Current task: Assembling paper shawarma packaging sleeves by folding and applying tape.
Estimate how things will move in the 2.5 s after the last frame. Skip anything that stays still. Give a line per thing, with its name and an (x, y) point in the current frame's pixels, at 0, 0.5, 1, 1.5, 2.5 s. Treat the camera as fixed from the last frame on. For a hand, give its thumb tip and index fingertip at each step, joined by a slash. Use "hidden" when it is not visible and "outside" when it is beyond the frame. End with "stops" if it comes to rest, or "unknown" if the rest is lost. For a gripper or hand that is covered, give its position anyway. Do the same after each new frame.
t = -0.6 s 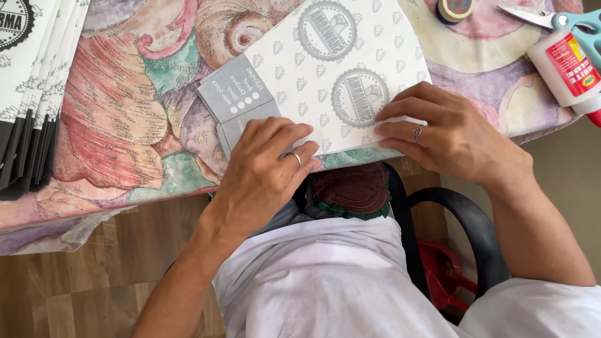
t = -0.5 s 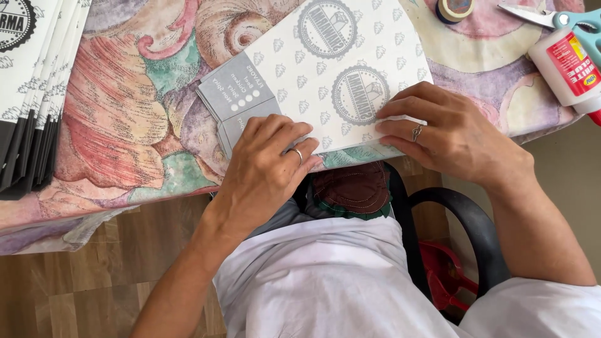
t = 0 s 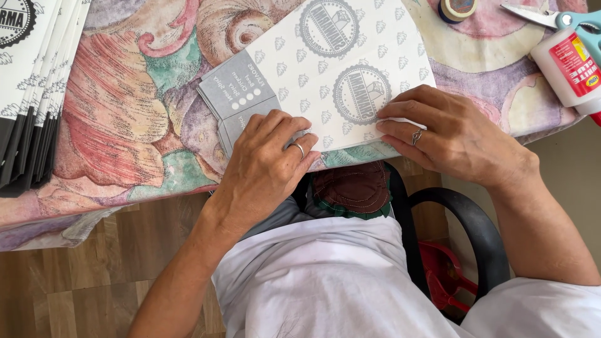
right hand: (382, 136)/(390, 127) (389, 131)/(382, 124) (385, 120)/(385, 120) (385, 121)/(385, 121) (375, 131)/(380, 126)

